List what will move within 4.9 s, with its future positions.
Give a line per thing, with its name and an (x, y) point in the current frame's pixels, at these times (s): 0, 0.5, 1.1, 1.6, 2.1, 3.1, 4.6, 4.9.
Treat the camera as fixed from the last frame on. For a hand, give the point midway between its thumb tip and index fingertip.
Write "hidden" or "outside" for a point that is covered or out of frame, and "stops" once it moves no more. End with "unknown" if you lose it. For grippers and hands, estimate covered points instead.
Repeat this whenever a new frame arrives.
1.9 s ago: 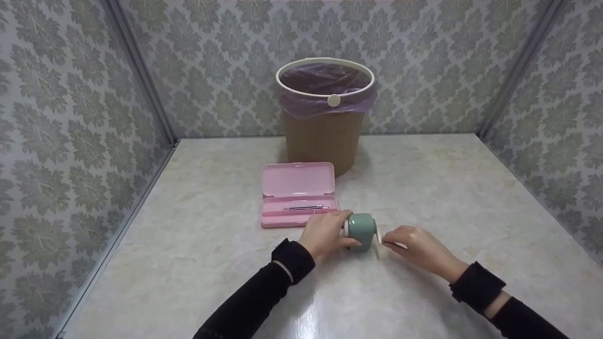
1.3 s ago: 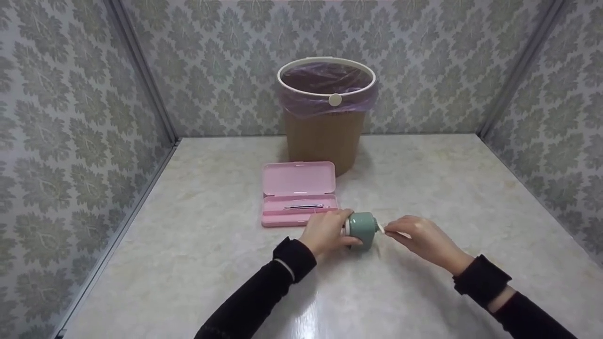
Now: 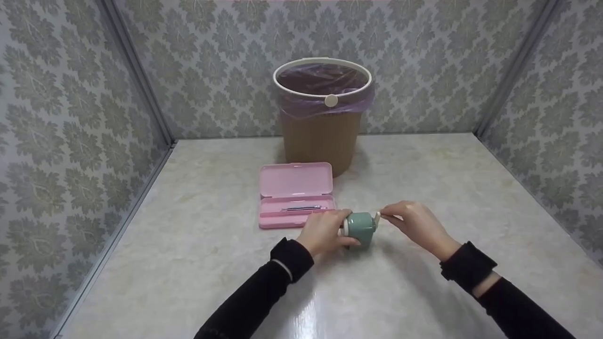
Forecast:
right hand: (375, 214) (368, 210) (368, 218) (371, 234) (370, 241) (378, 242) (375, 210) (373, 209)

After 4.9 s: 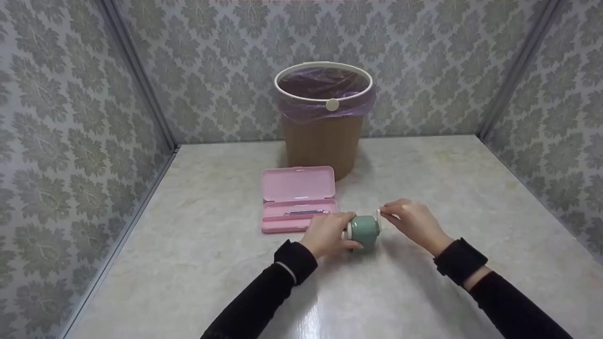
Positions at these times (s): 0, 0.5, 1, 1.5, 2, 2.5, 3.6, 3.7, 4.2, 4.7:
right hand: (376, 213) (372, 220) (374, 238) (376, 246) (378, 247) (382, 241) (376, 212) (376, 211) (374, 223) (376, 239)

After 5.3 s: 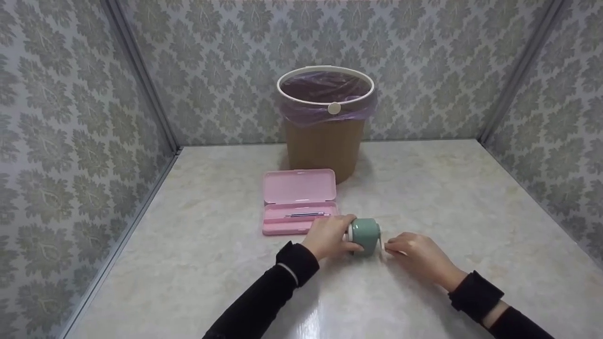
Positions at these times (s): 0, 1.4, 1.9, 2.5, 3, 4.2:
right hand: (382, 248) (373, 221) (379, 234) (379, 249) (385, 247) (374, 220)

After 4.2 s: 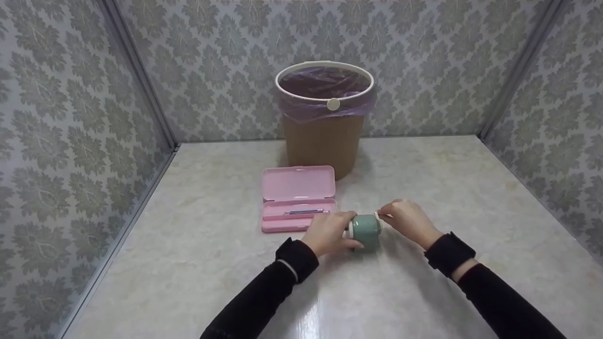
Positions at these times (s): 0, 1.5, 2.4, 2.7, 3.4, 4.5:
right hand: (374, 216) (384, 244) (376, 211) (374, 215) (377, 242) (383, 244)

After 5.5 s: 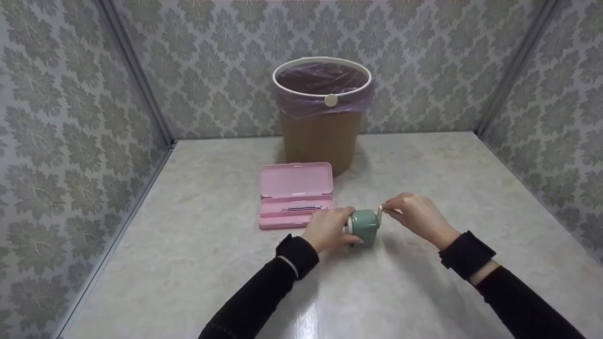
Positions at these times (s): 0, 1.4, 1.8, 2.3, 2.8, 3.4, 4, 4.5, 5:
right hand: (378, 210) (375, 231) (378, 236) (381, 239) (383, 224) (378, 208) (373, 217) (378, 228) (375, 231)

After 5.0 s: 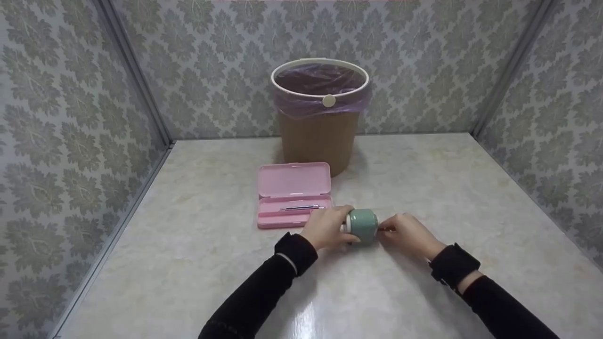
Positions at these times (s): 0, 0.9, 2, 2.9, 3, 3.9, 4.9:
left hand: (350, 225) (357, 221) (330, 219) (329, 220) stops
right hand: (372, 231) (358, 217) stops

